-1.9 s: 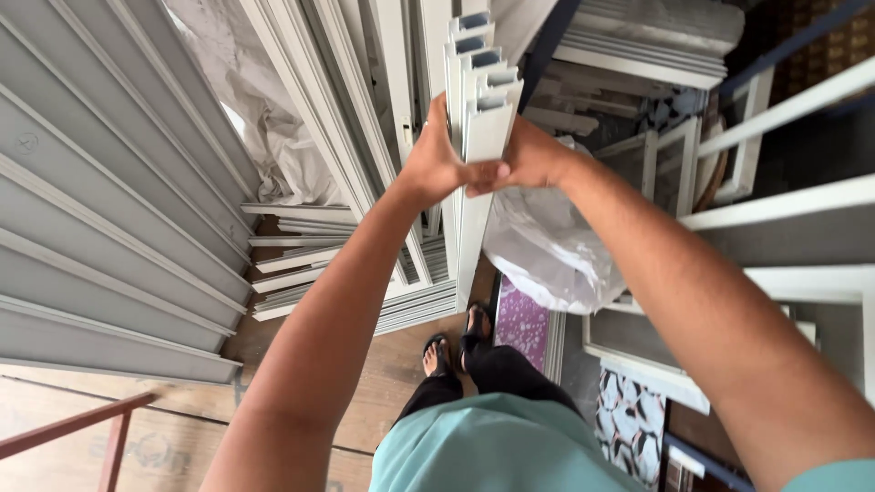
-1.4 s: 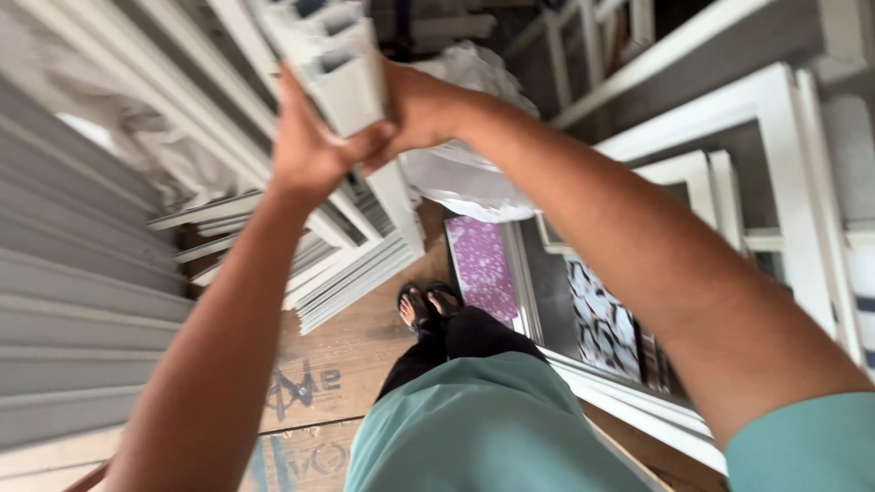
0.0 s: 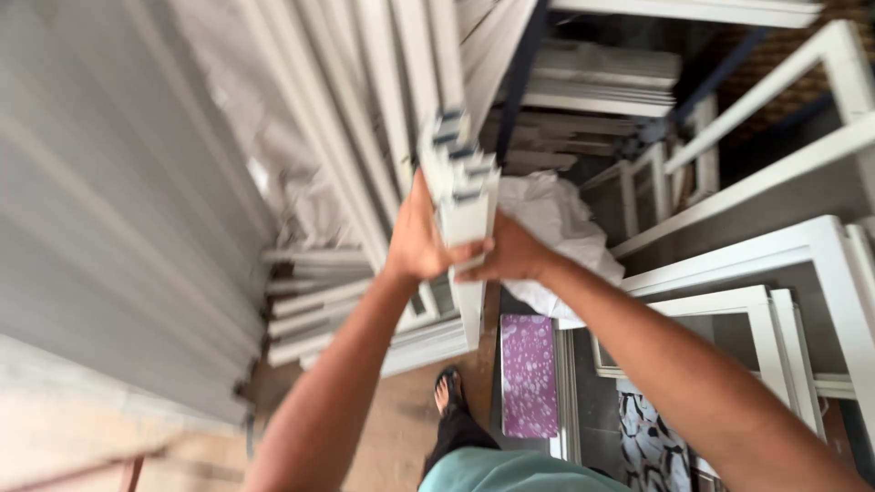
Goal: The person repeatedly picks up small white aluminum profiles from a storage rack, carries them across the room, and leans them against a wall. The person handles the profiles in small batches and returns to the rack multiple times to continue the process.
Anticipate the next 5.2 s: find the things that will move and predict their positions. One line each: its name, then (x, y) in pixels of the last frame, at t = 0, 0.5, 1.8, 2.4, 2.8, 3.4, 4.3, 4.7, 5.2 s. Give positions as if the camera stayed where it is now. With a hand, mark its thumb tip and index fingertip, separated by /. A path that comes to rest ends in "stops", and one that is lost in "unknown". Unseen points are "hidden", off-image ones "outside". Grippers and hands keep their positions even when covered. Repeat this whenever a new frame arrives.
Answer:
bundle of white L-shaped aluminum profiles: (465, 253) (479, 331) outside outside outside hidden hidden hidden hidden
left hand: (489, 243)/(447, 161) (525, 249)/(522, 114) outside unknown
right hand: (457, 282)/(452, 209) (444, 284)/(558, 180) outside outside outside unknown

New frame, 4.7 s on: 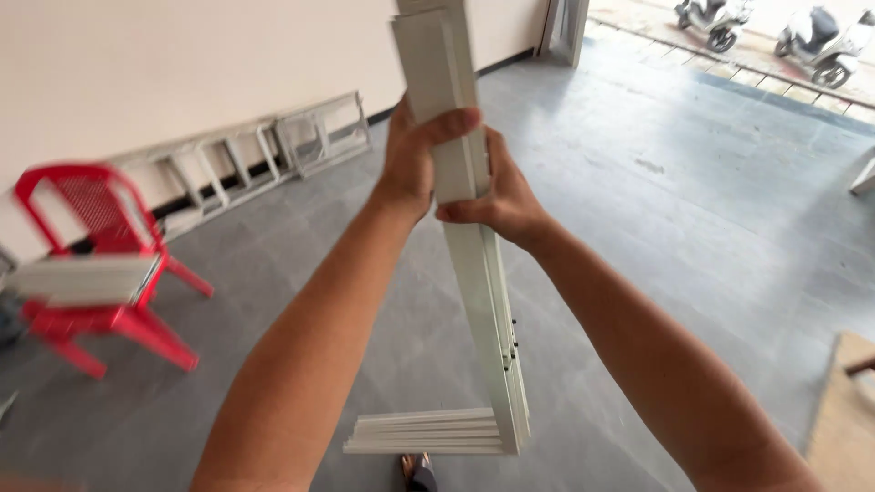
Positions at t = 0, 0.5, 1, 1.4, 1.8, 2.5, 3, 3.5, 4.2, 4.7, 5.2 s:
bundle of white L-shaped aluminum profiles: (472, 246) (432, 68) (406, 20) (413, 22) (416, 18) (403, 45) (403, 33) (410, 39) hidden hidden hidden
left hand: (473, 111)/(462, 90) outside outside outside outside (410, 12)/(390, 15) (406, 12)/(385, 18) (440, 59)/(427, 67) (489, 57)/(477, 94) (477, 122)/(422, 154) (505, 363)/(410, 478)
right hand: (446, 214)/(466, 122) (423, 57)/outside (414, 20)/(401, 6) (419, 26)/(409, 21) (419, 22)/(411, 17) (407, 49)/(401, 45) (410, 39)/(406, 18) (474, 44)/(493, 43) (445, 95)/(463, 106) (417, 160)/(429, 189) (424, 447)/(436, 466)

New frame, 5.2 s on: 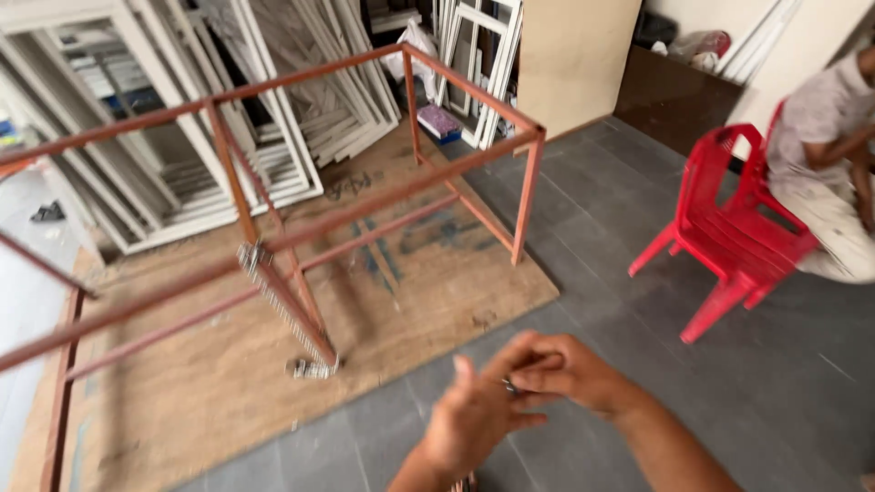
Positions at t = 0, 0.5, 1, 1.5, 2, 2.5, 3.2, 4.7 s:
left hand: (453, 349)/(532, 330) (568, 80)/(611, 117) outside/(595, 14) (488, 20)/(485, 27) outside outside outside outside
right hand: (519, 378)/(510, 371) (581, 144)/(576, 140) (591, 32)/(585, 33) (569, 26)/(562, 31) (464, 2)/(460, 9) outside outside outside

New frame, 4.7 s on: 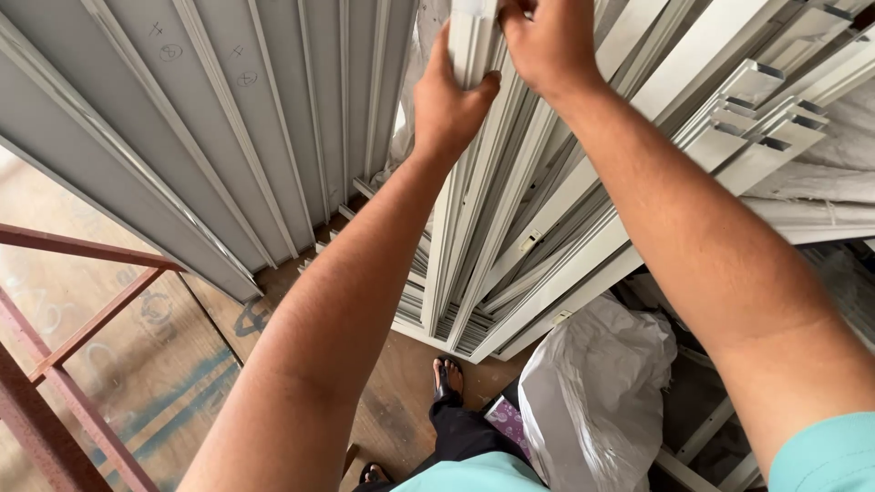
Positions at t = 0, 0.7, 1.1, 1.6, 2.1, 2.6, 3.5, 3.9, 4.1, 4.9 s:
small bundle of white hollow aluminum profiles: (454, 164) (444, 186) (441, 184) (446, 184) (471, 177) (504, 208) (513, 218) (450, 207) (433, 217) (401, 295)
white hollow aluminum profile: (503, 205) (511, 180) (510, 179) (518, 183) (509, 260) (505, 274) (501, 254) hidden hidden hidden
left hand: (492, 77)/(452, 19) (494, 101)/(461, 60) (500, 89)/(457, 59) (508, 92)/(464, 57) (529, 127)/(485, 88) (532, 166)/(529, 131) (521, 273)/(466, 190) (430, 289)/(356, 205) (398, 319)/(325, 219) (308, 417)/(312, 353)
right hand: outside (537, 64)/(579, 62) (545, 64)/(587, 37) (566, 39)/(580, 8) (515, 247)/(538, 207) (515, 245)/(553, 191) (467, 223)/(522, 147) (295, 242)/(357, 146) (231, 263)/(303, 172) (240, 483)/(241, 359)

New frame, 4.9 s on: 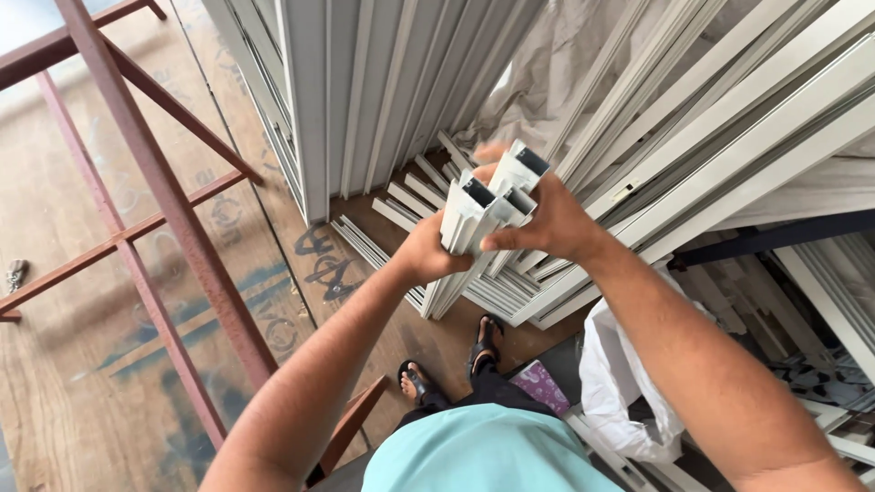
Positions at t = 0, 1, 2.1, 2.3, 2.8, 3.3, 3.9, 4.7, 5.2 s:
small bundle of white hollow aluminum profiles: (472, 239) (436, 227) (498, 190) (500, 194) (517, 154) (582, 80) (464, 112) (440, 220) (430, 226)
slim white aluminum profile: (581, 102) (581, 102) (581, 102) (581, 102) (588, 63) (612, 46) (595, 77) (528, 100) (481, 205)
left hand: (467, 263)/(475, 215) (463, 251)/(423, 187) (500, 226)/(502, 166) (502, 231)/(504, 170) (516, 179)/(521, 129) (576, 92)/(562, 66) (562, 114)/(537, 107) (443, 269)/(451, 194) (428, 266)/(435, 204)
right hand: (485, 250)/(487, 164) (441, 258)/(406, 183) outside outside (556, 53)/(581, 35) (609, 13)/(637, 19) (597, 19)/(618, 29) (515, 99)/(517, 95) (464, 224)/(468, 204)

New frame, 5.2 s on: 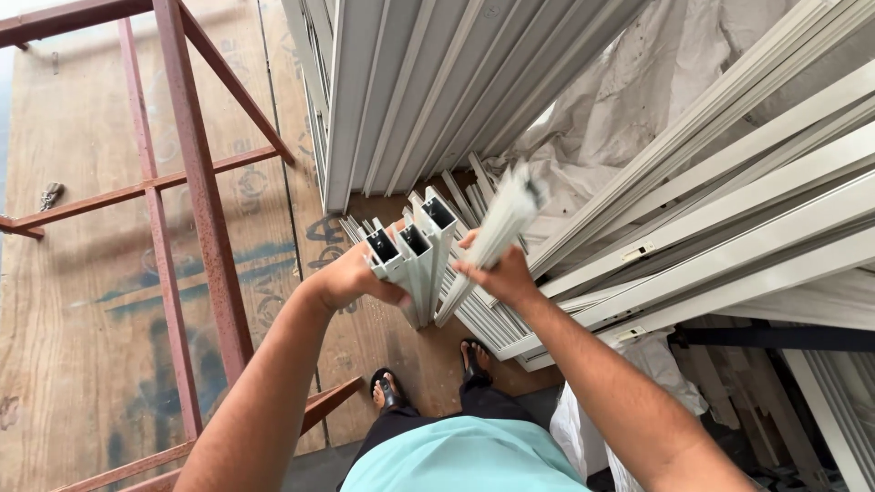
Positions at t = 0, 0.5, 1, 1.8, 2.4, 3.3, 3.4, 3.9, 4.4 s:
small bundle of white hollow aluminum profiles: (416, 267) (419, 279) (413, 288) (430, 292) (476, 262) (525, 193) (525, 194) (489, 228) (417, 260)
slim white aluminum profile: (485, 246) (447, 277) hidden hidden hidden hidden hidden hidden hidden
white grooved aluminum profile: (663, 144) (663, 144) (663, 144) (663, 144) (663, 144) (689, 133) (686, 132) (672, 144) (618, 117)
left hand: (404, 305)/(427, 246) (397, 318)/(422, 261) (418, 299)/(441, 218) (452, 260)/(453, 244) (486, 220)/(477, 213) (549, 152)/(536, 151) (549, 152)/(536, 151) (503, 195)/(489, 190) (411, 274)/(411, 241)
right hand: (456, 266)/(465, 248) (429, 303)/(427, 268) (410, 303)/(429, 224) (437, 313)/(430, 240) (678, 169)/(688, 165) (743, 54)/(815, 53) (744, 55)/(812, 53) (666, 111)/(675, 105) (579, 107)/(587, 113)

